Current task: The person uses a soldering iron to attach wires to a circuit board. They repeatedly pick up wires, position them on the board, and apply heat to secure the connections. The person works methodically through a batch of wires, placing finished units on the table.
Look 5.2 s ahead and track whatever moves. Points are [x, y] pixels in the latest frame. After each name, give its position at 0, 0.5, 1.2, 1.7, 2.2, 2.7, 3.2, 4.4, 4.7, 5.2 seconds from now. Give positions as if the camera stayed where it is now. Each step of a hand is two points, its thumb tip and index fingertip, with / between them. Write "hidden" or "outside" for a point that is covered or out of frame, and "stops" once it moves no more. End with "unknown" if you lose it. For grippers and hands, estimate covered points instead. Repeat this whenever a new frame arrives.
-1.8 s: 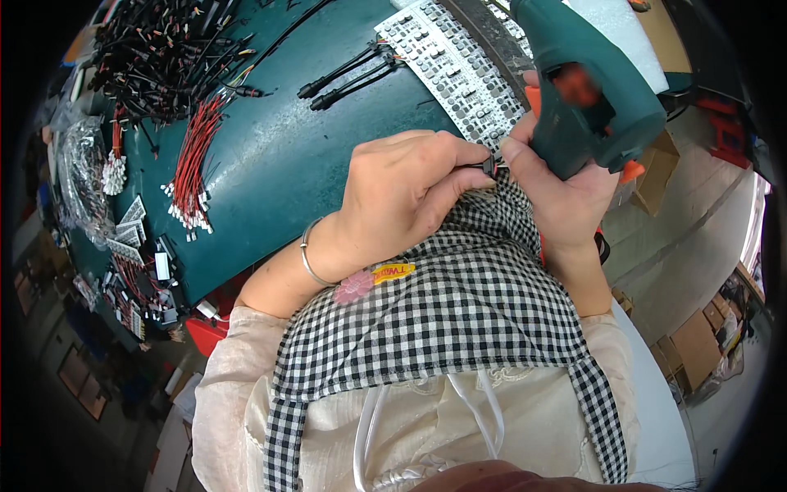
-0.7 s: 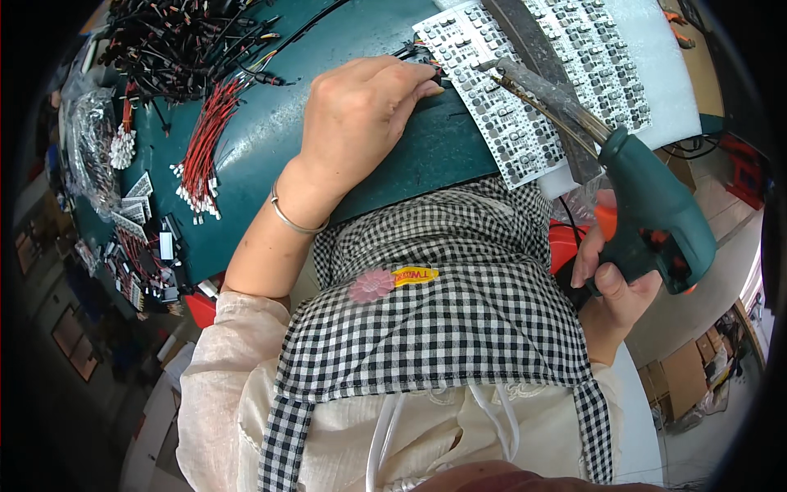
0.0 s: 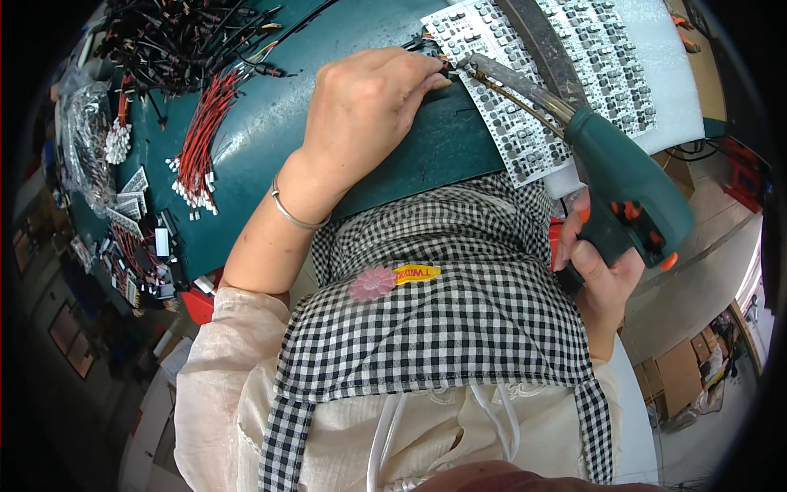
green soldering gun: [612, 162] [614, 155] [645, 169] [638, 173] [637, 178] [621, 177] [613, 171] [658, 176] stops
black connector cable: [444, 69] [443, 70] [443, 72] [444, 70] [449, 73] [449, 76] [449, 77] [415, 74] [414, 75] [439, 77]
right hand: [574, 247]/[590, 182] [574, 230]/[587, 195] [604, 257]/[624, 173] [591, 254]/[621, 179] [586, 260]/[620, 187] [569, 260]/[609, 194] [567, 251]/[596, 191] [609, 257]/[634, 180] stops

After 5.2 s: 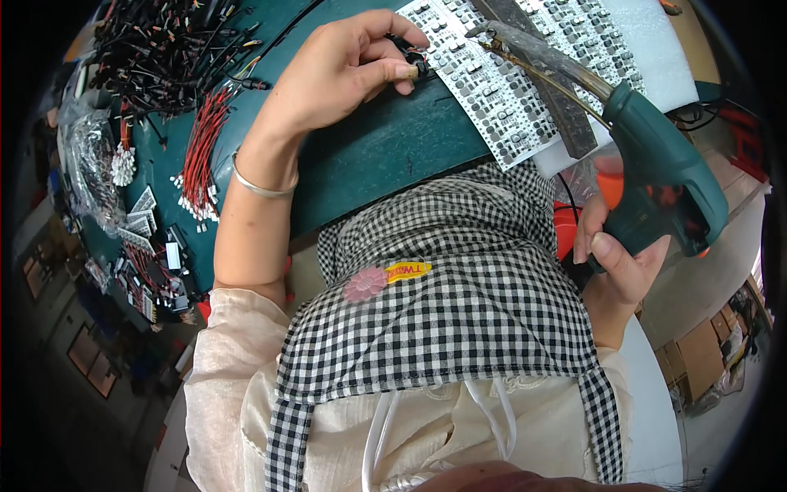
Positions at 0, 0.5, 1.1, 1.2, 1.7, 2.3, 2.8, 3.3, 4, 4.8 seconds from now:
green soldering gun: [648, 138] [654, 140] [654, 139] [653, 139] [657, 141] [656, 166] [622, 168] [596, 156] [638, 154] [643, 151]
left hand: [410, 67]/[424, 53] [409, 78]/[411, 49] [402, 74]/[408, 60] [404, 73]/[406, 65] [407, 67]/[411, 84] [419, 77]/[408, 81] [416, 80]/[401, 84] [418, 81]/[401, 83] [420, 82]/[402, 81] [400, 72]/[408, 68]
right hand: [598, 232]/[626, 148] [604, 230]/[632, 149] [607, 231]/[630, 148] [608, 230]/[632, 148] [610, 231]/[631, 150] [596, 250]/[613, 169] [574, 246]/[596, 181] [551, 240]/[571, 182] [580, 239]/[606, 161] [589, 237]/[618, 155]

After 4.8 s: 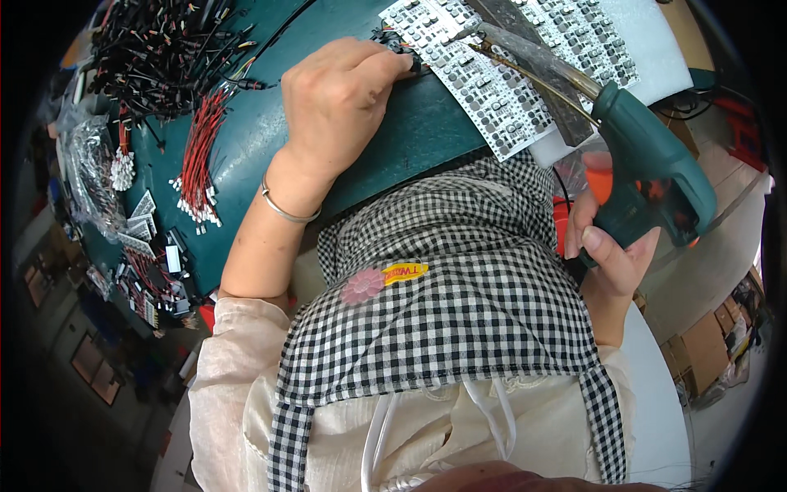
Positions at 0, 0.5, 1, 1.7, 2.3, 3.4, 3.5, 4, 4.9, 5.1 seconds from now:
green soldering gun: [639, 138] [648, 143] [651, 145] [626, 171] [596, 162] [645, 161] [647, 160] [658, 163] [660, 160] [661, 114]
black connector cable: [411, 71] [399, 74] [406, 77] [399, 74] [400, 77] [402, 80] [402, 80] [381, 90] [372, 94] [372, 94]
black connector cable: hidden hidden hidden hidden hidden hidden hidden hidden [266, 20] [453, 94]
left hand: [394, 69]/[402, 64] [410, 76]/[412, 53] [412, 75]/[423, 64] [418, 69]/[423, 58] [421, 74]/[426, 63] [421, 79]/[427, 66] [421, 77]/[426, 66] [355, 106]/[358, 92] [266, 23]/[259, 10] [457, 98]/[459, 85]
right hand: [589, 227]/[615, 144] [599, 228]/[620, 148] [603, 227]/[621, 150] [575, 244]/[597, 176] [549, 239]/[558, 194] [581, 234]/[601, 160] [581, 237]/[602, 161] [591, 239]/[606, 154] [589, 230]/[607, 143] [566, 198]/[597, 112]

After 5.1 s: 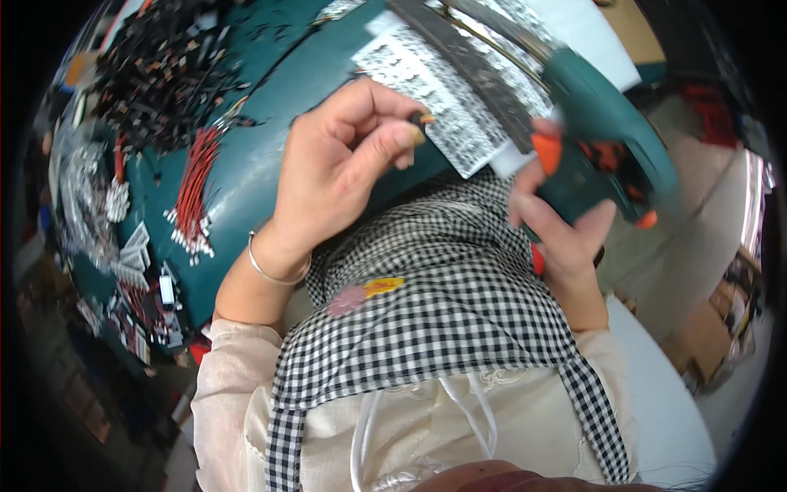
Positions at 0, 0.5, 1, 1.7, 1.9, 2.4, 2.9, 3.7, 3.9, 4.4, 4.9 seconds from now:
green soldering gun: [596, 108] [575, 87] [568, 90] [580, 104] [576, 97] [575, 96] [580, 94] [573, 117] [560, 104] [561, 100] [557, 113]
black connector cable: [414, 121] [473, 175] [472, 175] [472, 175] [471, 178] [471, 165] [478, 174] [483, 182] [459, 197] [473, 193] [473, 195]
left hand: [417, 123]/[420, 113] [468, 177]/[471, 169] [466, 173]/[476, 175] [474, 186]/[462, 162] [473, 187]/[460, 164] [468, 174]/[455, 152] [476, 181]/[465, 161] [472, 177]/[487, 180] [478, 198]/[486, 180] [474, 200]/[474, 185] [474, 200]/[471, 188]
right hand: [521, 197]/[541, 120] [490, 179]/[518, 111] [489, 181]/[518, 112] [491, 180]/[502, 165] [489, 189]/[522, 125] [495, 179]/[523, 118] [497, 175]/[527, 117] [497, 184]/[515, 118] [500, 182]/[515, 127] [505, 187]/[526, 123] [501, 198]/[514, 126]

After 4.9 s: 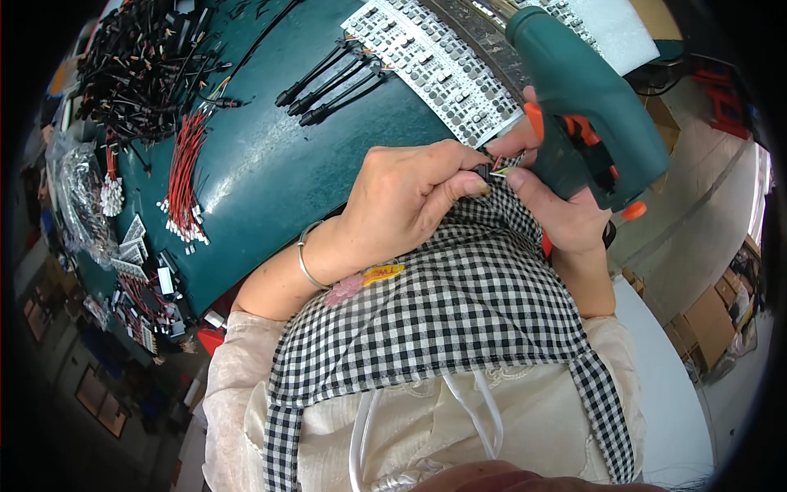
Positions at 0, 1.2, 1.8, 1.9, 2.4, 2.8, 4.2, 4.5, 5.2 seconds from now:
green soldering gun: [575, 80] [573, 60] [640, 120] [638, 143] [598, 129] [585, 128] [617, 139] [610, 145] [590, 145]
black connector cable: [481, 171] [474, 181] [392, 85] [389, 81] [391, 82] stops
left hand: [481, 177]/[478, 163] [474, 195]/[470, 170] [384, 96]/[372, 90] [382, 90]/[373, 85] [386, 92]/[377, 85] [387, 90]/[377, 85] [385, 97]/[372, 92] stops
right hand: [512, 174]/[526, 93] [496, 172]/[517, 79] [625, 213]/[606, 128] [623, 233]/[606, 149] [580, 222]/[576, 149] [562, 219]/[565, 157] [584, 221]/[590, 148] [580, 230]/[585, 156] [556, 232]/[572, 163]

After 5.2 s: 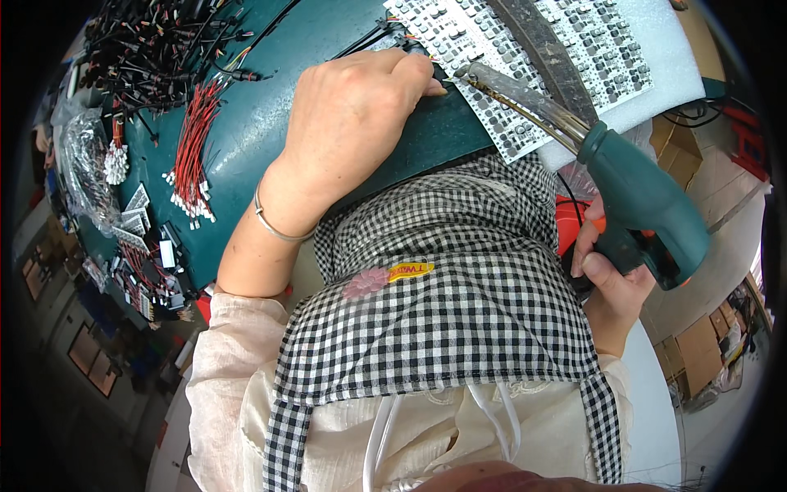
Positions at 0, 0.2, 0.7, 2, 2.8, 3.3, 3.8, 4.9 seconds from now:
green soldering gun: [630, 180] [621, 175] [633, 178] [635, 213] [616, 191] [671, 189] [666, 196] [656, 209]
black connector cable: [437, 77] [438, 78] hidden [436, 76] [437, 75] [438, 76] [439, 76] [422, 85]
right hand: [581, 261]/[607, 192] [578, 256]/[599, 206] [582, 254]/[601, 199] [580, 274]/[602, 208] [564, 254]/[578, 229] [616, 262]/[629, 182] [613, 263]/[626, 186] [599, 274]/[613, 201]

